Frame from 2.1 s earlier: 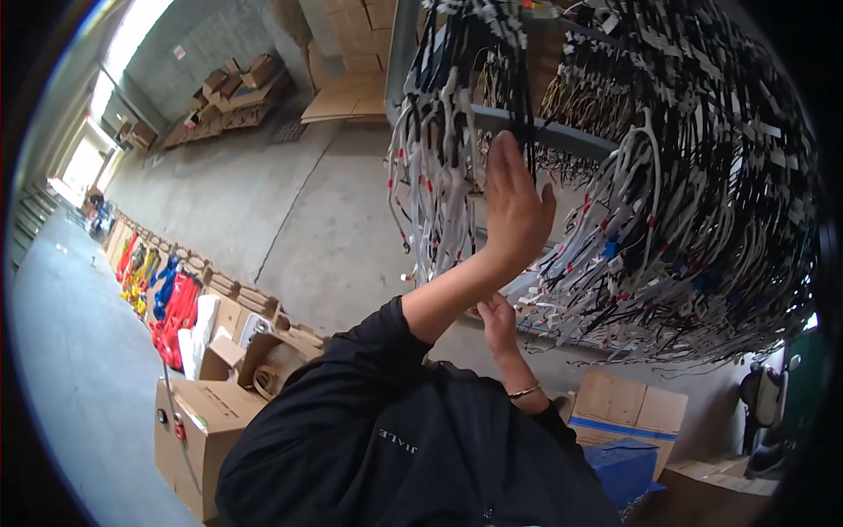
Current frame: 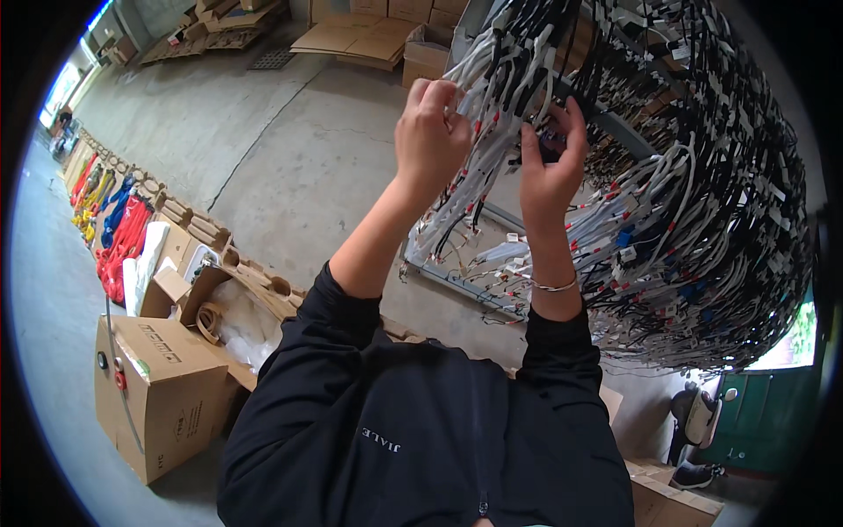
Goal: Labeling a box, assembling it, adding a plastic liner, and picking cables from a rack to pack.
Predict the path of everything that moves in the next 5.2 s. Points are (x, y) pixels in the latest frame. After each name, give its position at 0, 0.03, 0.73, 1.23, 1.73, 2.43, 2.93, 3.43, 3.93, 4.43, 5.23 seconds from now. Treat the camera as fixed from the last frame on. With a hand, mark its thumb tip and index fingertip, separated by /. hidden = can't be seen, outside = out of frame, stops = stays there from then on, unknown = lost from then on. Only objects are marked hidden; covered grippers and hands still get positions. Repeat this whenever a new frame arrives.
bunch of white and black cable harnesses with red tape: (494, 119) (495, 118) (480, 117) (500, 110) (479, 112) (516, 102) (533, 110) (489, 133) (430, 110) (430, 119) (431, 109)
left hand: (460, 112)/(451, 90) (469, 113)/(462, 97) (425, 110)/(427, 105) (420, 149)/(422, 141) (396, 140)/(401, 137) (450, 152)/(454, 137) (456, 152)/(453, 145) (404, 169)/(422, 172) (399, 146)/(397, 143) (411, 167)/(409, 169) (415, 168)/(419, 169)
right hand: (535, 134)/(563, 108) (536, 129)/(566, 103) (479, 183)/(471, 167) (538, 152)/(498, 138) (490, 189)/(460, 189) (554, 235)/(527, 249) (577, 252)/(548, 259) (443, 220)/(449, 197) (442, 176)/(453, 155) (409, 202)/(418, 188) (440, 190)/(448, 194)

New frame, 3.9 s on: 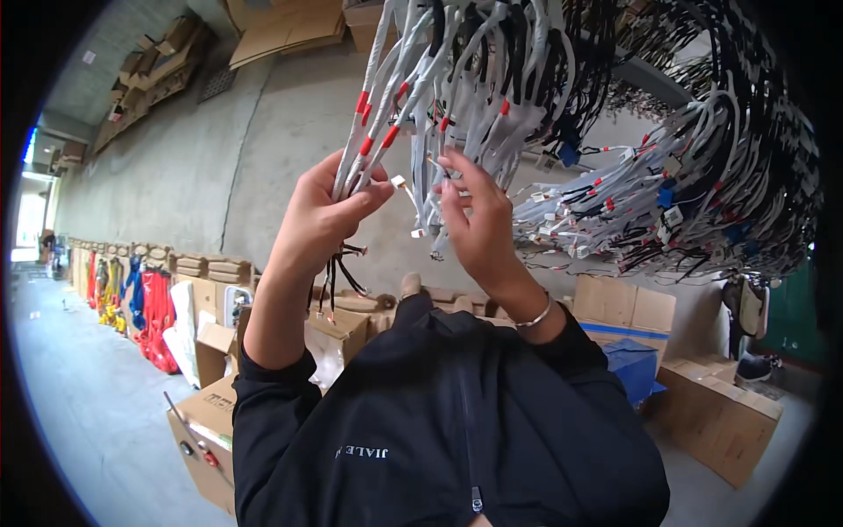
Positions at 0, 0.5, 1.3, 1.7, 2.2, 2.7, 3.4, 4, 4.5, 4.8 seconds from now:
bunch of white and black cable harnesses with red tape: (402, 119) (406, 125) (403, 114) (357, 114) (343, 113) (398, 131) (334, 118) (346, 123) (391, 136) (397, 122)
left hand: (382, 182)/(378, 175) (407, 195)/(405, 195) (412, 201)/(416, 190) (326, 200)/(328, 199) (317, 200)/(317, 200) (433, 239)/(428, 214) (295, 252)/(294, 244) (323, 251)/(317, 248) (406, 239)/(419, 175) (413, 222)/(427, 152)
right hand: (445, 184)/(450, 154) (420, 233)/(423, 214) (448, 199)/(458, 200) (499, 191)/(505, 162) (496, 145)/(513, 136) (399, 261)/(410, 245) (450, 142)/(444, 134) (470, 184)/(472, 181) (487, 187)/(478, 180) (481, 177)/(486, 168)

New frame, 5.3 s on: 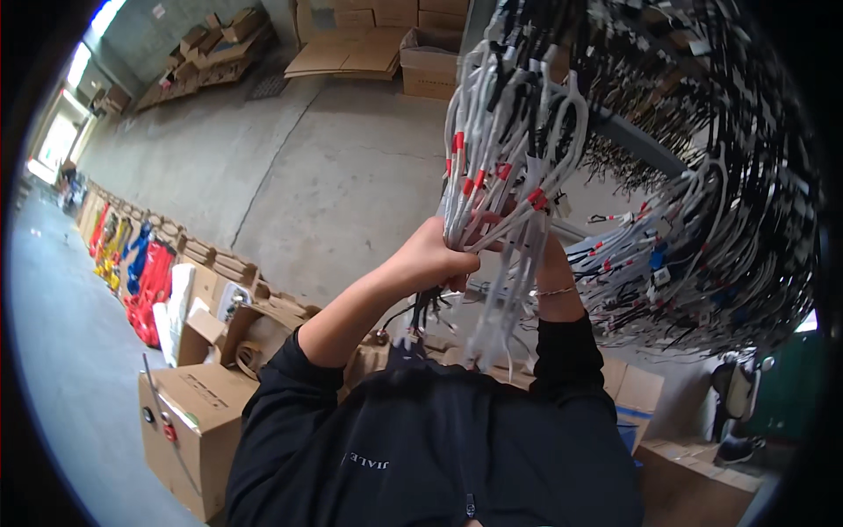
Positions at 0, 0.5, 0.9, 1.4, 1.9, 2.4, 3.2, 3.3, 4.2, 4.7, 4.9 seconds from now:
bunch of white and black cable harnesses with red tape: (494, 178) (511, 169) (505, 167) (474, 177) (471, 215) (405, 249) (354, 276) (352, 277) (353, 267) (367, 262) (403, 254)
left hand: (468, 266)/(491, 229) (467, 257)/(474, 228) (462, 270)/(465, 271) (447, 274)/(458, 270) (384, 281)/(380, 274) (335, 326)/(315, 287) (345, 342)/(323, 329) (345, 342)/(323, 329) (337, 339)/(316, 317) (325, 319)/(311, 300) (358, 326)/(334, 315)
right hand: (507, 212)/(476, 204) (506, 235)/(493, 229) (553, 241)/(542, 230) (479, 273)/(474, 269) (368, 232)/(351, 236) (347, 293)/(330, 283) (335, 309)/(327, 301) (335, 311)/(326, 303) (333, 319)/(328, 299) (328, 270)/(321, 263) (337, 249)/(325, 251)

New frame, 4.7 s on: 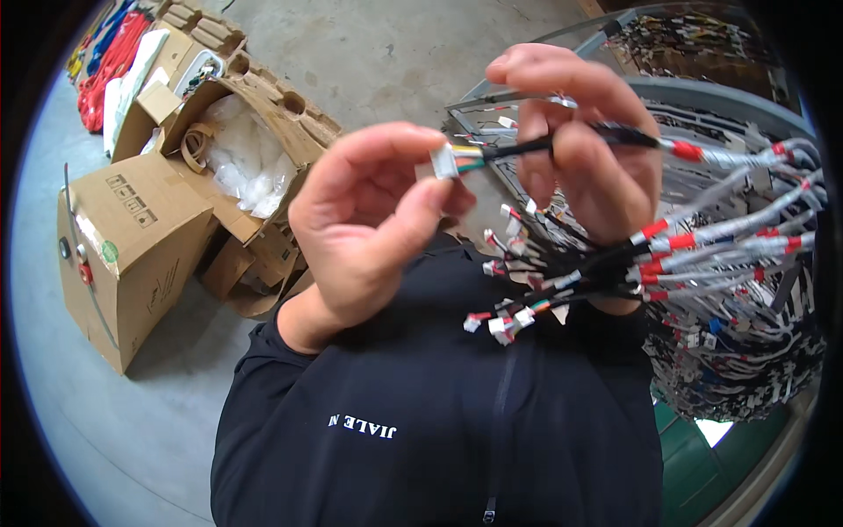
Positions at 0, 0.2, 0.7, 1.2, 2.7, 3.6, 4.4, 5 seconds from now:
bunch of white and black cable harnesses with red tape: (698, 231) (694, 227) (690, 216) (697, 208) (701, 204) (710, 231) (705, 241) (702, 245)
left hand: (445, 191)/(431, 131) (503, 233)/(492, 207) (471, 176)/(490, 165) (476, 238)/(483, 213) (395, 194)/(421, 154) (365, 140)/(386, 131) (474, 182)/(498, 157) (495, 171)/(491, 171)
right hand: (569, 126)/(517, 79) (560, 81)/(518, 58) (549, 122)/(501, 82) (512, 174)/(476, 67) (543, 117)/(505, 75) (568, 187)/(537, 160) (552, 164)/(540, 168) (548, 173)/(544, 188)

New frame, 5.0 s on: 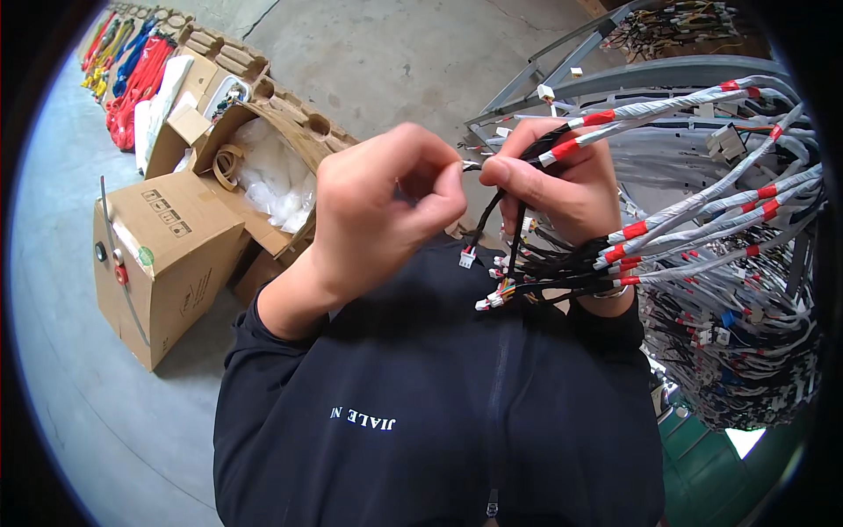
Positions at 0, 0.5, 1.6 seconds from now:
bunch of white and black cable harnesses with red tape: (665, 211) (662, 212) (616, 164)
left hand: (451, 168)/(444, 167) (471, 197)/(455, 213) (377, 206)/(350, 165)
right hand: (490, 162)/(495, 177) (487, 169)/(482, 163) (494, 114)/(464, 71)

